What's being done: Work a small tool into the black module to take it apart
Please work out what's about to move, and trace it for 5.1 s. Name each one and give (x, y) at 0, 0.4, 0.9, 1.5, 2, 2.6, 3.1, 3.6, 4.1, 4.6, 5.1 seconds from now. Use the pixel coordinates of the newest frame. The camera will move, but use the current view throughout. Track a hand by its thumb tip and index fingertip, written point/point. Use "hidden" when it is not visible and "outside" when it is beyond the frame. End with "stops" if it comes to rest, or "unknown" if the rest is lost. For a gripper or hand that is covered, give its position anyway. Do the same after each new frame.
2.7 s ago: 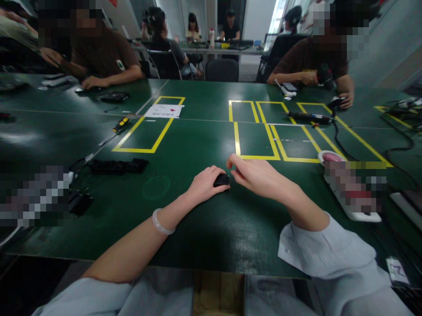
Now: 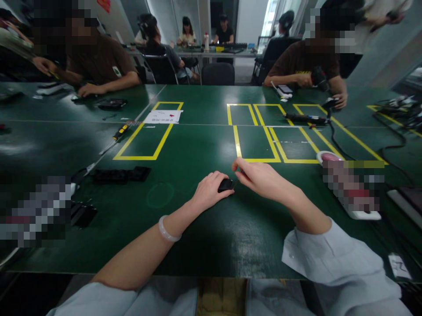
right hand: (237, 174)/(234, 172) (229, 173)/(234, 173) (230, 174)/(232, 173) (235, 175)/(232, 173) (228, 175)/(233, 174) (231, 173)/(236, 172) (234, 174)/(236, 174) (236, 176)/(233, 173) (231, 175)/(235, 175) (230, 177)/(232, 175) (236, 177)/(234, 174)

